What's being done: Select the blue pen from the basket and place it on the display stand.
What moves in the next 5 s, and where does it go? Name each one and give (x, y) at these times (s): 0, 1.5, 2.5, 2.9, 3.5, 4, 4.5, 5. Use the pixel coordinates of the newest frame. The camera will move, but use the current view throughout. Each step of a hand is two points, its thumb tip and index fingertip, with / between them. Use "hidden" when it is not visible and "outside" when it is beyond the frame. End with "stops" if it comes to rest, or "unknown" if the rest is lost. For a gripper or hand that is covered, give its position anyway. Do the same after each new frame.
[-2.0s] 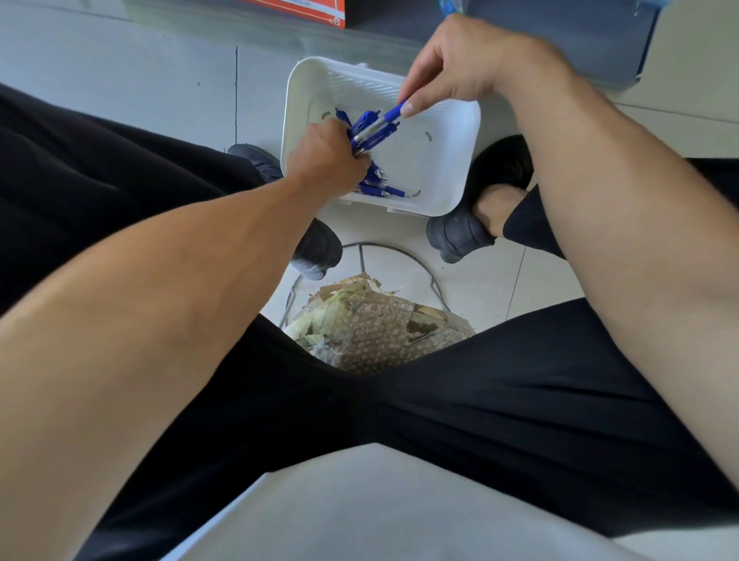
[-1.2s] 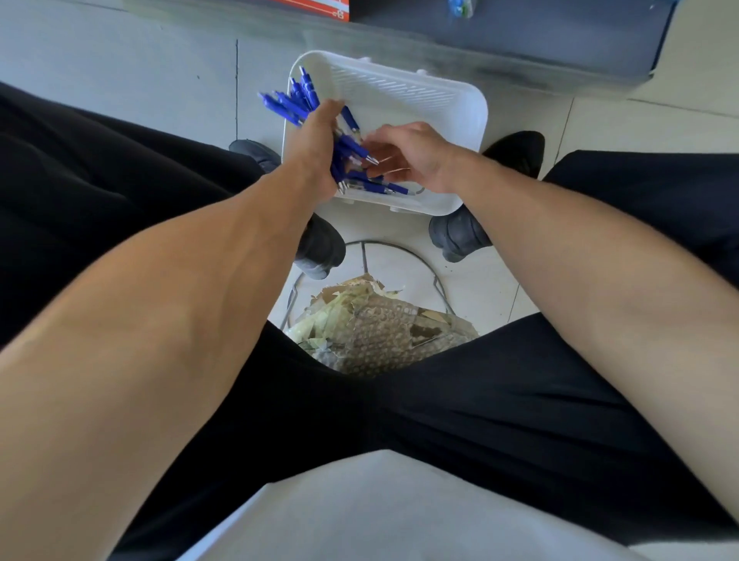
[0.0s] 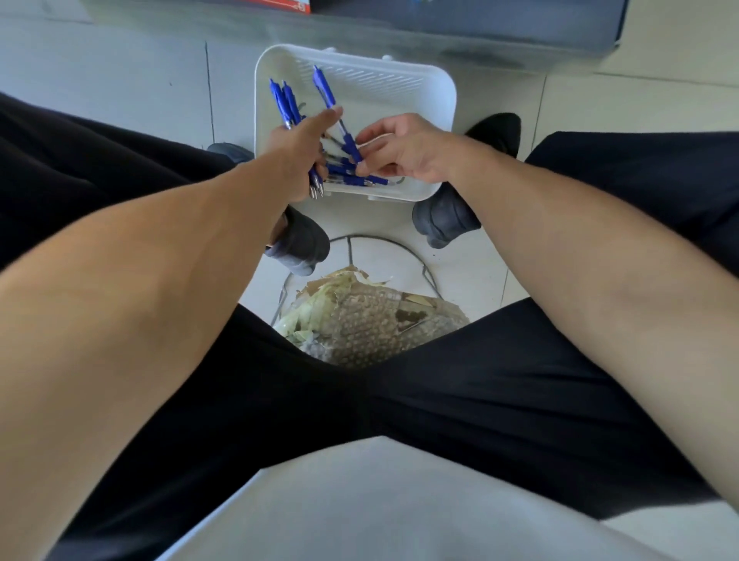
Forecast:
blue pen: hidden hidden (349, 163) (349, 139) (320, 115) hidden hidden hidden
blue pen: hidden hidden hidden hidden hidden (333, 144) (333, 140) (339, 114)
left hand: (343, 110)/(322, 136) (323, 125)/(311, 134) (312, 132)/(311, 130) (321, 134)/(314, 134) (342, 108)/(324, 121) (309, 126)/(299, 128) (309, 126)/(297, 126) (336, 114)/(331, 118)
right hand: (360, 177)/(356, 145) (359, 162)/(358, 132) (372, 178)/(370, 171) (368, 174)/(364, 164) (332, 137)/(332, 152) (358, 173)/(351, 174) (349, 181)/(358, 174) (357, 159)/(357, 148)

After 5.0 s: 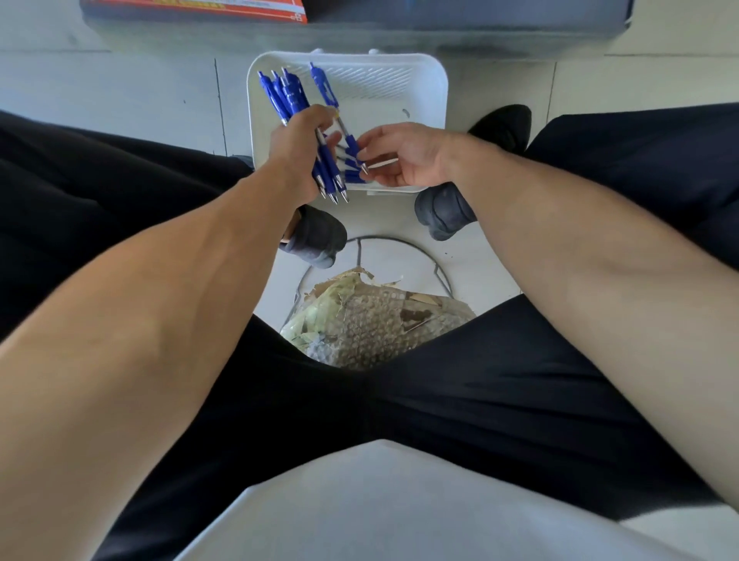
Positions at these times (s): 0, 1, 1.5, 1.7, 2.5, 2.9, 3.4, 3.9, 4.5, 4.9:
bunch of blue pens: (307, 135) (294, 142) (295, 146) (296, 148) (302, 140) (297, 144) (293, 145) (309, 145) (292, 140) (295, 143)
blue pen: hidden (330, 120) (337, 137) (332, 137) hidden hidden hidden hidden hidden hidden
blue pen: hidden hidden hidden hidden hidden hidden (328, 145) (335, 132) hidden hidden
left hand: (335, 118)/(331, 123) (313, 138)/(305, 136) (313, 140)/(307, 137) (312, 142)/(304, 140) (318, 129)/(309, 130) (316, 134)/(312, 133) (311, 139)/(307, 136) (331, 138)/(324, 136) (315, 130)/(305, 132) (317, 133)/(306, 134)
right hand: (359, 161)/(358, 150) (358, 174)/(351, 171) (358, 171)/(349, 172) (361, 174)/(357, 158) (375, 161)/(371, 159) (332, 169)/(334, 157) (350, 171)/(349, 173) (348, 169)/(334, 145) (359, 169)/(353, 161) (350, 179)/(348, 181)

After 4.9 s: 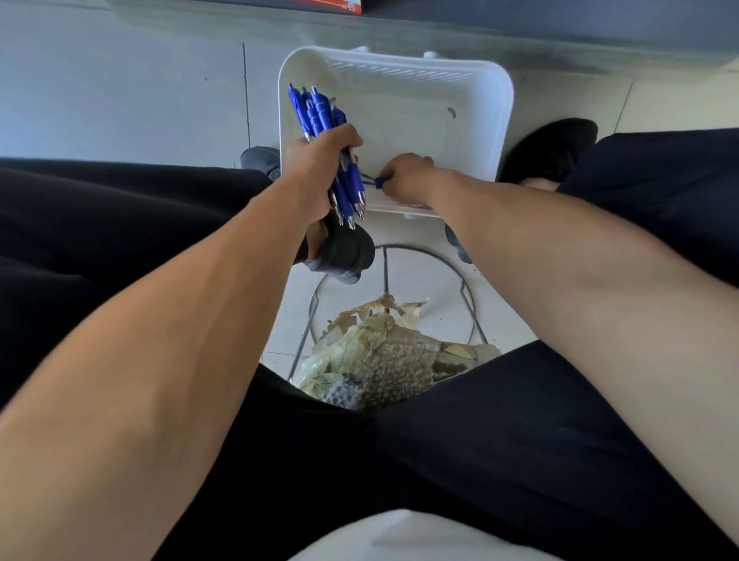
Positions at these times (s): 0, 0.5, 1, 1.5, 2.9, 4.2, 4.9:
bunch of blue pens: (333, 155) (332, 153) (351, 152) (334, 151) (355, 176) (441, 188) hidden
blue pen: (369, 178) (371, 142) (369, 147) hidden hidden hidden hidden
left hand: (358, 146)/(346, 146) (358, 144)/(343, 143) (377, 146)/(368, 140) (355, 150)/(346, 145) (392, 173)/(378, 163) (500, 193)/(487, 159) unknown
right hand: (384, 188)/(381, 187) (389, 169)/(381, 162) (399, 158)/(388, 162) (408, 179)/(402, 177) (392, 204)/(388, 195) (603, 93)/(589, 183) unknown

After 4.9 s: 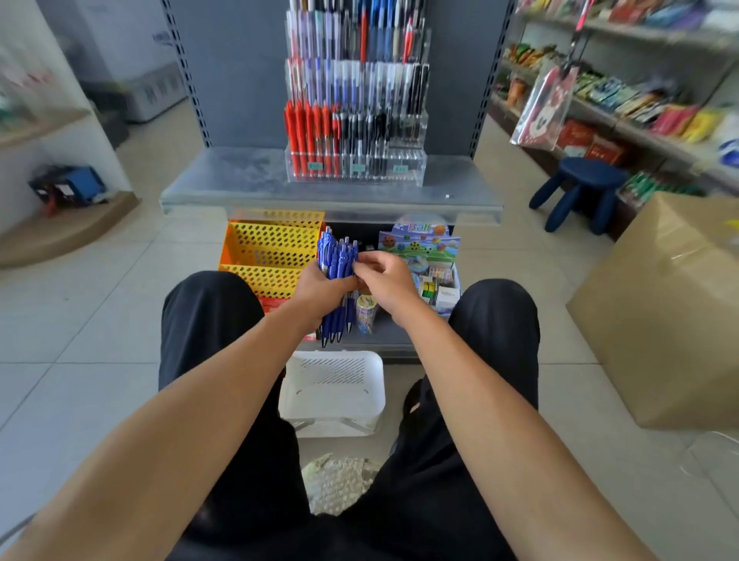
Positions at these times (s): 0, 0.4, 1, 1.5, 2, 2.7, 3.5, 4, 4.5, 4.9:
bunch of blue pens: (337, 285) (342, 225) (349, 186) (356, 181) (355, 182) (354, 185) stops
blue pen: hidden hidden (405, 126) (398, 116) (394, 127) (391, 120) stops
blue pen: hidden hidden hidden hidden hidden (371, 157) (410, 111) (397, 122) (391, 125) (391, 125)
left hand: (360, 282)/(350, 272) (367, 218)/(357, 209) (373, 180)/(359, 181) (379, 175)/(370, 178) (378, 174)/(367, 177) (375, 180)/(368, 178) (376, 182)/(366, 181) (376, 183)/(366, 181) (377, 180)/(366, 180) (378, 179)/(375, 177)
right hand: (354, 263)/(352, 257) (360, 207)/(360, 200) (407, 118)/(409, 111) (399, 111)/(402, 99) (395, 135)/(398, 125) (379, 136)/(376, 144) (417, 105)/(423, 93) (399, 119)/(402, 112) (381, 134)/(385, 147) (365, 169)/(367, 173)

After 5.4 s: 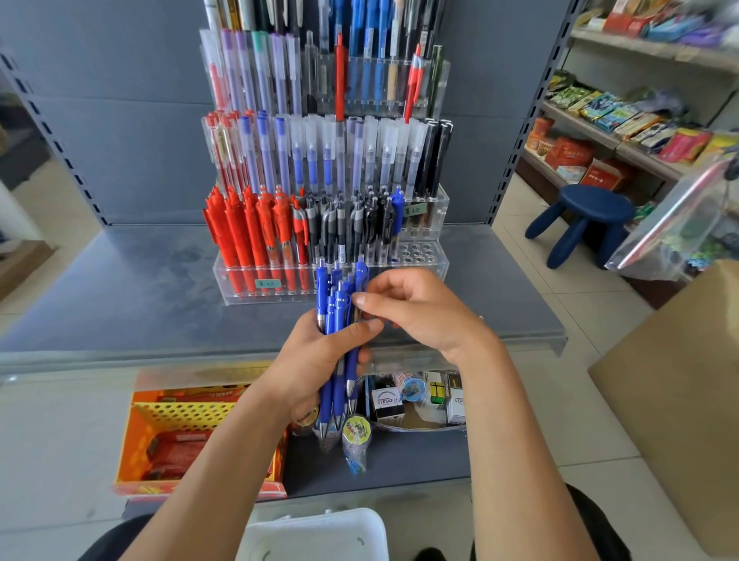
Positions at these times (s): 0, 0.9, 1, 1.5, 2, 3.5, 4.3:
blue pen: (356, 324) (411, 219) (406, 230) (401, 238) (401, 238) hidden hidden
blue pen: hidden hidden hidden hidden (367, 299) (399, 239) (398, 239)
left hand: (379, 324)/(375, 317) (383, 325)/(365, 319) (383, 324)/(364, 319) (379, 324)/(360, 325) (397, 329)/(359, 330) (377, 308)/(354, 324) (380, 324)/(372, 325)
right hand: (351, 299)/(360, 302) (415, 215)/(419, 215) (407, 221)/(409, 222) (375, 248)/(392, 260) (364, 271)/(374, 286) (408, 223)/(406, 206) (352, 316)/(360, 321)

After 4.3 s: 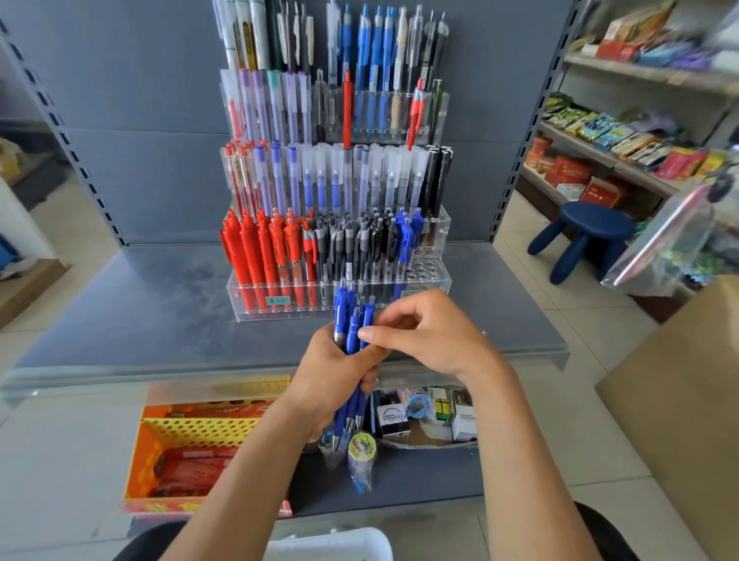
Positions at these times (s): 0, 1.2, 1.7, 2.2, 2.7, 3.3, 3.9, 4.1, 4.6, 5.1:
bunch of blue pens: (351, 361) (349, 357) (349, 358) (350, 358) (352, 357) (349, 357) (351, 357) (348, 357) (356, 357) (374, 351)
blue pen: (364, 341) (422, 230) (416, 241) stops
blue pen: hidden hidden hidden (358, 350) (369, 333) (437, 231) (420, 252) stops
blue pen: hidden hidden hidden hidden hidden hidden hidden (357, 353) (365, 340) (420, 277)
left hand: (386, 339)/(379, 340) (382, 327)/(360, 344) (382, 326)/(361, 343) (382, 331)/(369, 343) (380, 322)/(375, 346) (381, 324)/(356, 344) (384, 329)/(362, 345) (379, 340)/(372, 346) (403, 344)/(387, 349) (411, 327)/(384, 344)
right hand: (359, 332)/(367, 336) (425, 238)/(419, 224) (415, 264)/(430, 241) (369, 315)/(367, 320) (367, 303)/(371, 308) (447, 223)/(446, 221) (408, 260)/(423, 260) (355, 336)/(370, 334) (367, 321)/(371, 325) (435, 253)/(430, 250)

